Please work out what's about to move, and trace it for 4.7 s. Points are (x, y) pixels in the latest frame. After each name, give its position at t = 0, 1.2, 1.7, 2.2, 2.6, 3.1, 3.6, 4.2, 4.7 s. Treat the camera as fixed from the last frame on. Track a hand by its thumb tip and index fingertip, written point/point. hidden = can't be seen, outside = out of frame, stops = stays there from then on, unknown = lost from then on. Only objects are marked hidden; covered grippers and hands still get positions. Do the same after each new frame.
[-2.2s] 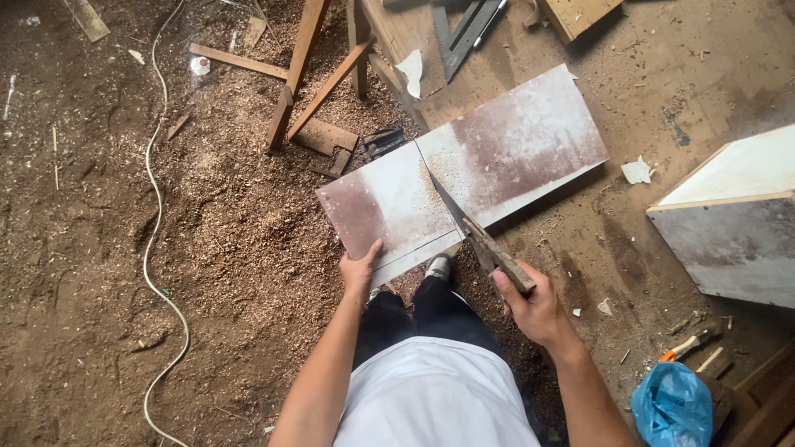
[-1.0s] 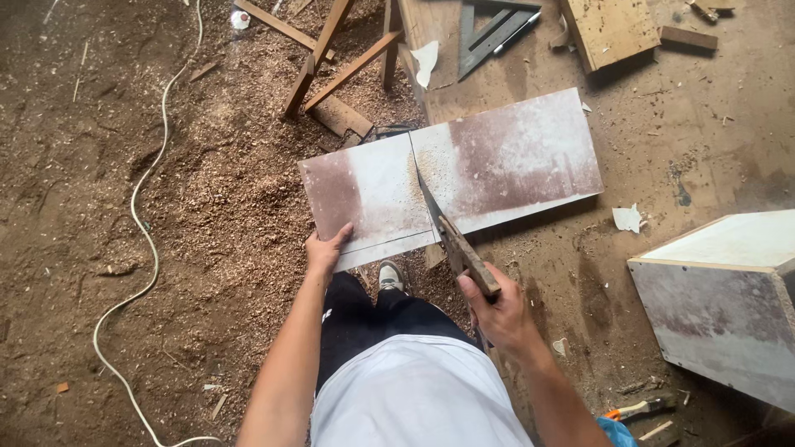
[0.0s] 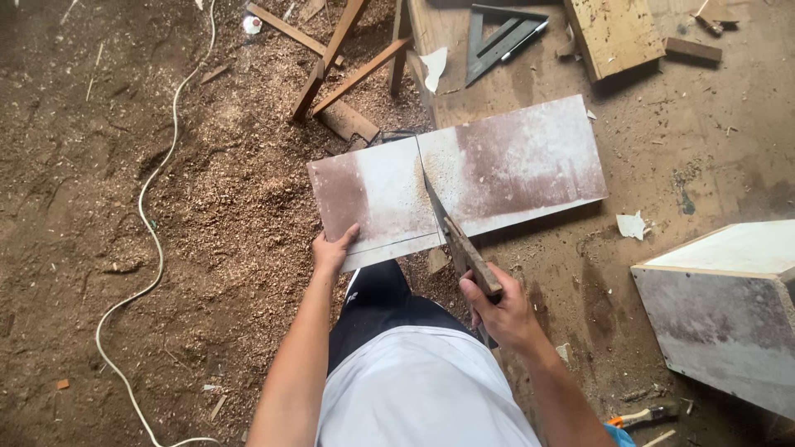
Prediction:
hand saw with wooden handle: (457, 237) (460, 231) (441, 203) (444, 214) (441, 200) (429, 185) (440, 189) (436, 210) (442, 208)
left hand: (358, 225)/(343, 226) (357, 227)/(341, 229) (359, 229)/(343, 232) (359, 227)/(344, 229) (358, 227)/(344, 230) (355, 226)/(340, 229) (351, 209)/(338, 210) (347, 202)/(332, 205) (348, 198)/(313, 176)
right hand: (465, 283)/(464, 287) (468, 262)/(464, 263) (442, 226)/(444, 242) (449, 249)/(448, 261) (445, 219)/(448, 240) (432, 204)/(441, 223) (440, 212)/(444, 232) (436, 245)/(438, 261) (446, 231)/(448, 251)

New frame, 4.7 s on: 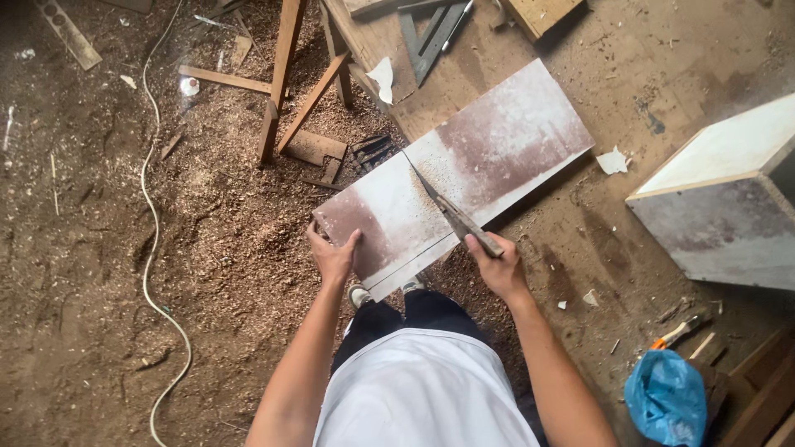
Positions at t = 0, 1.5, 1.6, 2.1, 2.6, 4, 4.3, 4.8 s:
hand saw with wooden handle: (455, 216) (439, 218) (437, 212) (458, 248) (466, 235) (415, 192) (448, 228) (413, 171)
left hand: (358, 232)/(316, 223) (379, 181)/(360, 174) (378, 187)/(367, 169) (380, 192)/(368, 175) (378, 192)/(368, 180) (375, 197)/(367, 182) (375, 194)/(364, 183) (375, 194)/(371, 177)
right hand: (468, 237)/(473, 253) (443, 239)/(449, 247) (439, 239)/(443, 249) (461, 275)/(464, 284) (469, 257)/(484, 273) (420, 220)/(424, 230) (446, 260)/(449, 280) (408, 182)/(416, 202)

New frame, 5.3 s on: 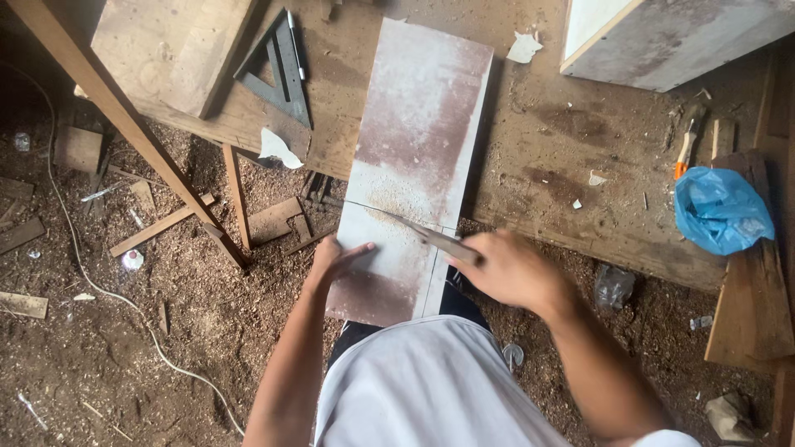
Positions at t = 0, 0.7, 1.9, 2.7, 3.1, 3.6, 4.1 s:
hand saw with wooden handle: (430, 237) (472, 246) (439, 239) (434, 224) (506, 249) (469, 239) (418, 224)
right hand: (457, 260)/(464, 266) (496, 270)/(522, 281) (464, 263)/(475, 260) (457, 244)/(471, 243) (532, 271)/(544, 269) (504, 264)/(507, 258) (444, 241)/(458, 240)

